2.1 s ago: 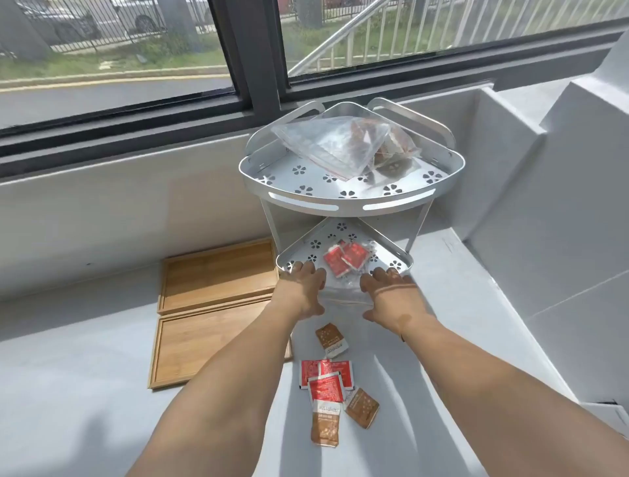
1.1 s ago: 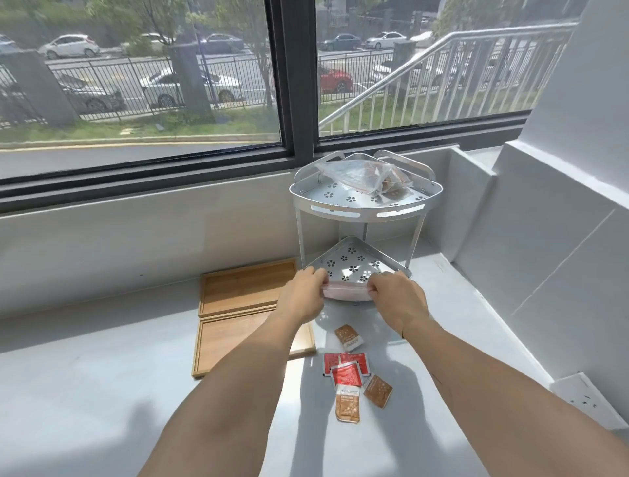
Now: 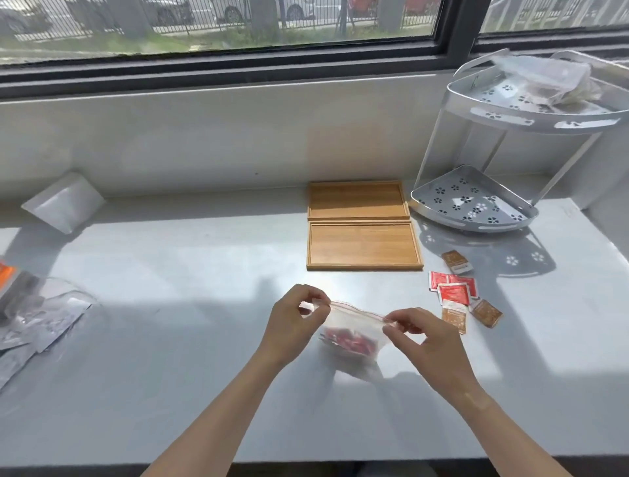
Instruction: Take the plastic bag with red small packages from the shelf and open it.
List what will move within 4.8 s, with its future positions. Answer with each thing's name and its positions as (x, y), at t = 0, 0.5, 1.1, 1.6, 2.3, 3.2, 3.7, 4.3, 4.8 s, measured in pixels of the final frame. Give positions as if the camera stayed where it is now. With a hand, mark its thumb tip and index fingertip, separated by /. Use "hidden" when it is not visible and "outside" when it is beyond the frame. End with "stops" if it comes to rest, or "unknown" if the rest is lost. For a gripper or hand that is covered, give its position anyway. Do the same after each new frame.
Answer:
clear zip bag for red packets: (352, 334) (344, 341) (340, 349) (341, 360) (331, 367) (330, 369) (336, 373) (337, 352) (336, 332)
bunch of red and black packets: (349, 342) (349, 353) hidden hidden hidden hidden hidden (331, 352) (329, 331)
left hand: (325, 309)/(329, 305) (342, 316)/(343, 335) (343, 329)/(339, 343) (344, 333)/(340, 345) (334, 338)/(330, 356) (330, 340)/(320, 360) (348, 349)/(329, 360) (305, 343)/(290, 348) (317, 318)/(304, 321)
right hand: (386, 332)/(385, 327) (362, 344)/(360, 339) (338, 342)/(339, 336) (347, 343)/(344, 346) (326, 326)/(328, 339) (336, 334)/(338, 341) (340, 338)/(338, 346) (373, 331)/(375, 334) (364, 307)/(377, 312)

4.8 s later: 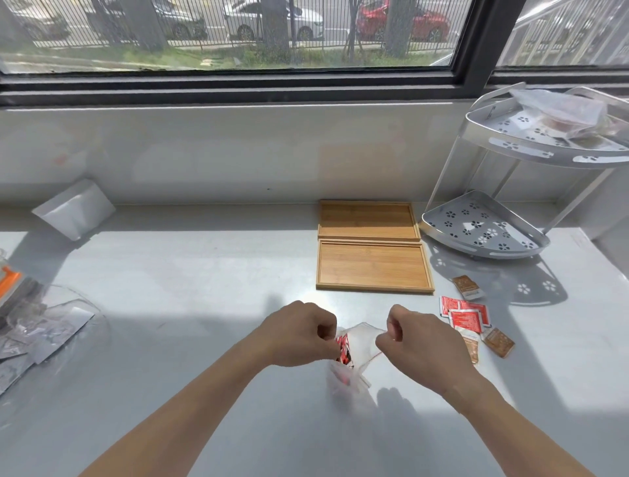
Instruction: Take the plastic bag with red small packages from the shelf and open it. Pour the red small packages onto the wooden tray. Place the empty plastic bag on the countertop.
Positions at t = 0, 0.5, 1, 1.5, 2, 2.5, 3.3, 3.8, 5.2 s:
clear zip bag for red packets: (354, 359) (356, 350) (340, 298) (345, 258) (351, 252) (356, 256) (334, 232) (342, 233) outside
bunch of red and black packets: (344, 356) (347, 356) (338, 321) (340, 287) (324, 260) (347, 257) (370, 268) stops
left hand: (335, 344)/(322, 346) (326, 320)/(317, 323) (334, 251)/(329, 264) (326, 275)/(338, 276) (315, 240)/(315, 245) (336, 214)/(338, 219) (334, 182)/(333, 187) (331, 192)/(330, 196) outside
right hand: (382, 334)/(396, 339) (385, 323)/(391, 305) (336, 269)/(338, 270) (347, 213)/(345, 214) (393, 228)/(393, 229) (394, 259)/(394, 261) (362, 252)/(361, 253) (378, 250)/(377, 251) outside

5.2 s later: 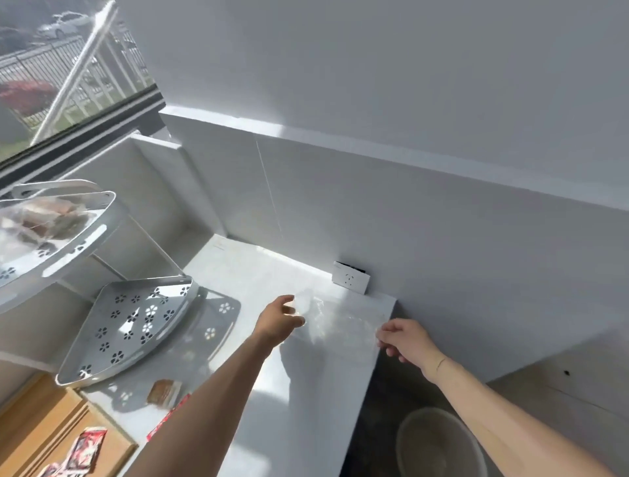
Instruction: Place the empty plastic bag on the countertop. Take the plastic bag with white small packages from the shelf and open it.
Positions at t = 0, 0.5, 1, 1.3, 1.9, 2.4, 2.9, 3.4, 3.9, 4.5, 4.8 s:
clear zip bag for red packets: (339, 323) (339, 324) (324, 303) stops
clear zip bag for white packets: (39, 224) (39, 224) (39, 224) (39, 224) (39, 224) (39, 224) outside outside outside outside outside
bunch of white and brown packets: (47, 218) (47, 218) (47, 218) (47, 218) (47, 218) (20, 232) outside outside outside outside outside
left hand: (304, 319)/(295, 297) (307, 332)/(298, 297) (265, 357)/(261, 332) (204, 403)/(196, 381) outside outside outside outside outside outside outside
right hand: (381, 335)/(380, 338) (372, 334)/(377, 341) (348, 359)/(361, 362) (286, 369)/(289, 366) (108, 274)/(116, 264) outside outside outside outside outside outside

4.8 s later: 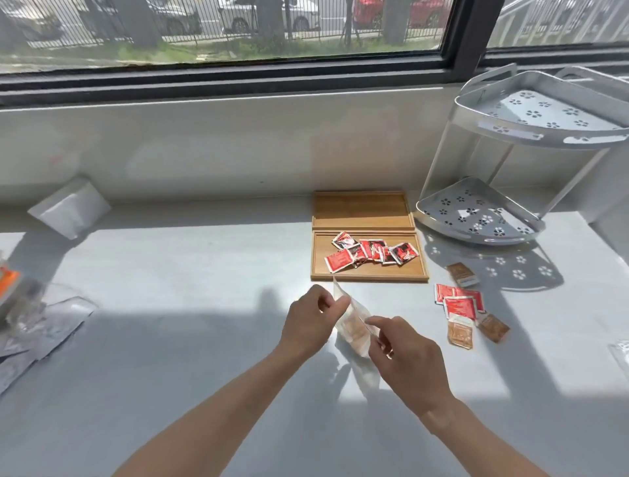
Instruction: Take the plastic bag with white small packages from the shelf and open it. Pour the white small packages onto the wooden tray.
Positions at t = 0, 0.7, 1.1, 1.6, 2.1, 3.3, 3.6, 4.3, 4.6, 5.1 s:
clear zip bag for white packets: (353, 323) (332, 326) (337, 332) (340, 334) (348, 329) (352, 281) (364, 263) (355, 205) (350, 196) (343, 185)
bunch of white and brown packets: (355, 331) hidden hidden hidden hidden (351, 292) (360, 275) (333, 222) (327, 207) (342, 201)
left hand: (347, 298)/(334, 309) (329, 326)/(326, 337) (339, 325)/(332, 336) (339, 322)/(334, 332) (335, 312)/(326, 322) (342, 255)/(344, 262) (335, 273)/(345, 280) (320, 220)/(321, 220) (316, 190)/(319, 190) (320, 161)/(321, 162)
right hand: (373, 338)/(368, 327) (327, 338)/(327, 329) (343, 340)/(333, 331) (346, 321)/(344, 332) (350, 312)/(358, 323) (351, 259)/(350, 260) (364, 225)/(362, 227) (386, 176)/(385, 182) (382, 185)/(381, 191) (374, 204)/(373, 205)

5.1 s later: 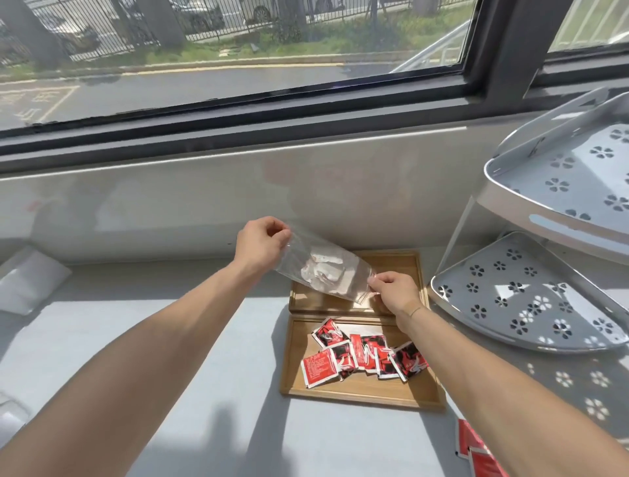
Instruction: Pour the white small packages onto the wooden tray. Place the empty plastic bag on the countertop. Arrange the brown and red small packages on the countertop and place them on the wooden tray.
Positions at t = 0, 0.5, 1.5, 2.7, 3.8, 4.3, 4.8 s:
clear zip bag for white packets: (322, 264) (314, 249) (376, 325) outside outside stops
bunch of white and brown packets: (328, 270) (338, 275) (346, 284) stops
left hand: (288, 232)/(289, 234) (288, 198)/(289, 202) (315, 290)/(324, 290) outside outside/(498, 472) outside outside
right hand: (370, 280)/(368, 284) (351, 275)/(346, 276) (444, 325)/(434, 328) outside outside outside outside

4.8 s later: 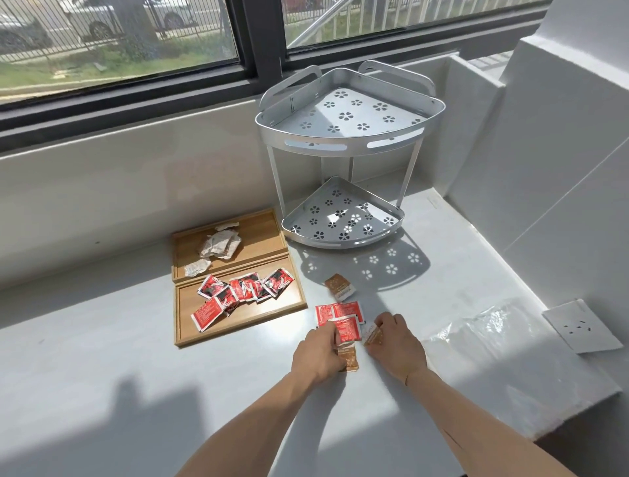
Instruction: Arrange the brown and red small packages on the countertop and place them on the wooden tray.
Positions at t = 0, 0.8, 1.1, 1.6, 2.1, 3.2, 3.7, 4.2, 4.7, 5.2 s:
brown packet with white end: (339, 287) (344, 287) (336, 290) (305, 311) (206, 301) (192, 255) stops
brown packet with white end: (372, 334) (373, 338) (374, 336) (364, 324) (277, 277) (251, 245) stops
left hand: (346, 360)/(340, 343) (327, 289)/(347, 271) (324, 289)/(332, 277) (299, 312)/(296, 304) (193, 304)/(197, 292) (184, 267)/(182, 250) (234, 313)/(236, 294) (307, 345)/(306, 324) (343, 335)/(331, 315) (343, 340)/(329, 322)
right hand: (369, 339)/(376, 325) (374, 344)/(372, 332) (374, 343)/(372, 331) (374, 335)/(370, 329) (282, 274)/(272, 268) (248, 252)/(250, 237) (318, 307)/(321, 296) (374, 328)/(372, 308) (361, 313)/(354, 302) (354, 317)/(354, 307)

